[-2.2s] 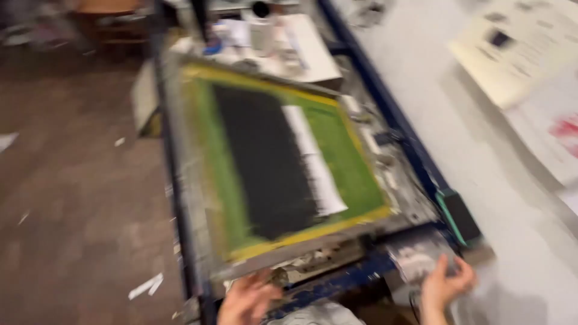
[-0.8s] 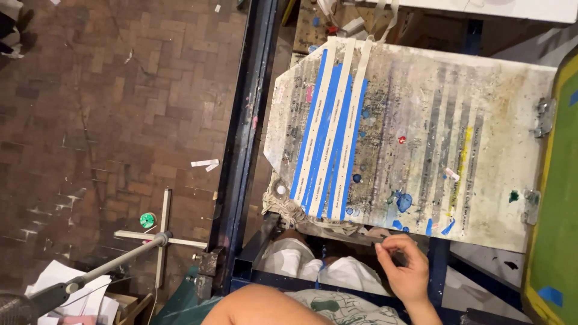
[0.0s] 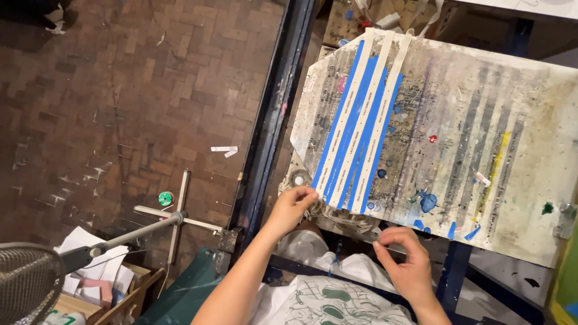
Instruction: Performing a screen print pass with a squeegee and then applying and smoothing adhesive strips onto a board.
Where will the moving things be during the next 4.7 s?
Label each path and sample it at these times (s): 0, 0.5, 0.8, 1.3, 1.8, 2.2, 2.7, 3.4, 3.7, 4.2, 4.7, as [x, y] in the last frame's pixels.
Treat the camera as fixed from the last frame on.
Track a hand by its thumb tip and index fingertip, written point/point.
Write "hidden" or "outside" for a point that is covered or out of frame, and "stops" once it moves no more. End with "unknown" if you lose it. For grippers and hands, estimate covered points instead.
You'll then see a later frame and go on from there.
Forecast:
cream fabric ribbon: [345, 117] [341, 135] [346, 141] [330, 129] [325, 134] [326, 136] [327, 137] [327, 136] [327, 137] [325, 136] [343, 122]
left hand: [315, 193]/[317, 199] [317, 208]/[318, 208] [298, 236]/[298, 233] [314, 197]/[317, 194] [311, 197]/[316, 197] [312, 205]/[315, 209] [313, 206]/[317, 211] [313, 206]/[316, 211] [312, 206]/[316, 211] [316, 177]/[316, 165] [360, 95]/[379, 31]
right hand: [378, 244]/[382, 240] [370, 127]/[329, 136] [371, 81]/[355, 81] [319, 173]/[323, 160] [319, 186]/[328, 176] [322, 184]/[331, 178] [323, 183]/[331, 177] [324, 184]/[332, 177] [325, 184]/[333, 177] [325, 185]/[332, 177] [319, 185]/[336, 185]

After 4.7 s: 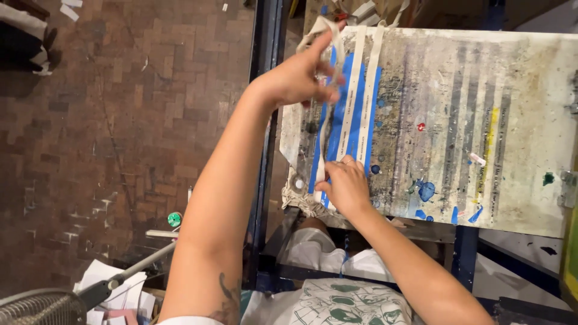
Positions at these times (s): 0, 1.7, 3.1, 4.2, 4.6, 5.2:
cream fabric ribbon: [325, 122] [314, 119] [328, 114] stops
left hand: [333, 96]/[341, 29] outside/[300, 3] [344, 50]/outside [348, 52]/[348, 2] [348, 53]/[342, 49] [339, 111]/[341, 48]
right hand: [312, 188]/[329, 185] [315, 188]/[328, 182] [315, 188]/[327, 148] [320, 189]/[322, 148] [314, 194]/[326, 142] [311, 199]/[326, 124]

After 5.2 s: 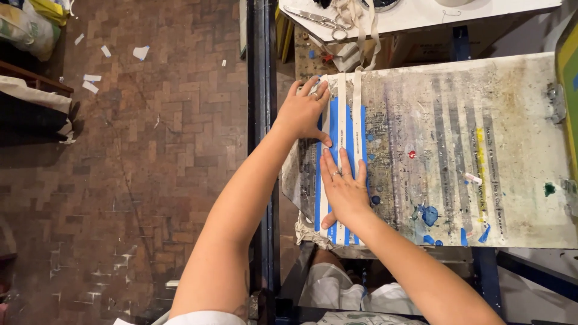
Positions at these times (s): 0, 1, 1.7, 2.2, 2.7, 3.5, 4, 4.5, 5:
cream fabric ribbon: [324, 149] [324, 158] [325, 155] [326, 155] [326, 154] [327, 190] [325, 182] [326, 156] [326, 156]
cream fabric ribbon: [342, 140] [342, 140] [342, 140] [342, 140] [342, 140] [342, 140] [342, 140] [342, 158] [346, 182]
left hand: [334, 148]/[327, 93] [329, 147]/[320, 92] [322, 236]/[324, 234] [323, 236]/[324, 236] [311, 234]/[308, 231] [363, 138]/[332, 99] [353, 132]/[323, 100] [344, 278]/[331, 248] [358, 258]/[375, 248]
right hand: [320, 234]/[324, 160] [331, 263]/[323, 209] [340, 263]/[326, 222] [341, 269]/[327, 227] [344, 270]/[329, 233] [341, 267]/[324, 229] [337, 275]/[321, 245] [346, 262]/[341, 246] [372, 261]/[363, 265]

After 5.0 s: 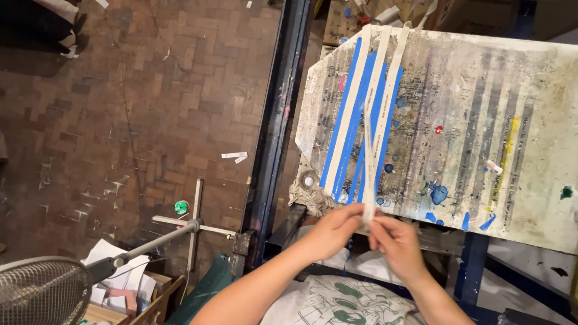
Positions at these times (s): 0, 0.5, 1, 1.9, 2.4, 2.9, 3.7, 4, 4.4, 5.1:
cream fabric ribbon: [368, 140] [391, 134] [368, 131] [367, 126] [367, 127] [368, 124] [372, 120] [372, 117] [371, 116] [372, 121]
left hand: [362, 216]/[379, 212] [382, 211]/[406, 215] [349, 234]/[361, 227] [335, 215]/[346, 210] [335, 216]/[345, 213] [331, 185]/[336, 186] [397, 46]/[404, 2] [391, 46]/outside [394, 47]/[398, 14] [380, 110]/[383, 48]
right hand: [371, 226]/[361, 228] [388, 252]/[381, 257] [352, 191]/[353, 187] [347, 194]/[357, 187] [348, 193]/[356, 186] [347, 193]/[356, 185] [346, 191]/[371, 149] [346, 192]/[362, 152] [346, 193]/[359, 153] [350, 193]/[358, 149]

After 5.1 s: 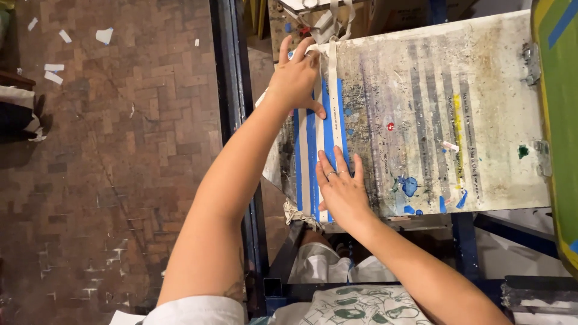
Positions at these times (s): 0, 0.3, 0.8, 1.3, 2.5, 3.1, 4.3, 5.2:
cream fabric ribbon: [320, 135] [320, 136] [318, 150] [317, 159] [319, 133] stops
cream fabric ribbon: [335, 125] [335, 125] [335, 125] [335, 125] [356, 147] [368, 142] [356, 135] [355, 134]
left hand: [328, 120]/[312, 64] [327, 123]/[319, 52] [321, 117]/[316, 81] [324, 150]/[321, 89] [371, 229]/[387, 214] [374, 227]/[396, 219] [350, 242]/[358, 248] [356, 210]/[345, 190]
right hand: [325, 206]/[319, 163] [322, 206]/[317, 161] [328, 239]/[318, 204] [334, 244]/[320, 210] [393, 223]/[384, 220] [406, 202]/[386, 204] [351, 214]/[356, 206] [348, 211]/[354, 200]

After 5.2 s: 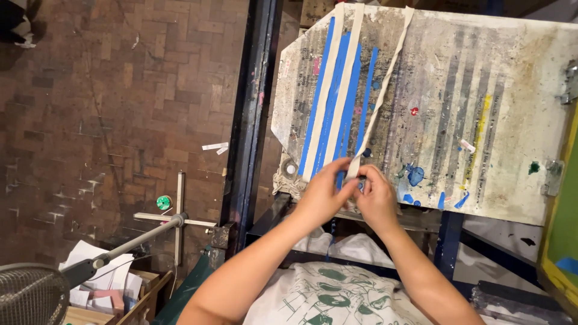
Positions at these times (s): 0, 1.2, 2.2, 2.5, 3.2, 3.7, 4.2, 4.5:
cream fabric ribbon: [376, 110] [372, 97] [363, 96] [359, 110] [362, 102] [364, 104] [358, 107] [357, 109]
right hand: [345, 187]/[354, 178] [343, 188]/[348, 183] [343, 186]/[357, 173] [343, 186]/[352, 168] [342, 186]/[350, 175] [342, 185]/[350, 178] [342, 188]/[357, 162] [343, 187]/[358, 160]

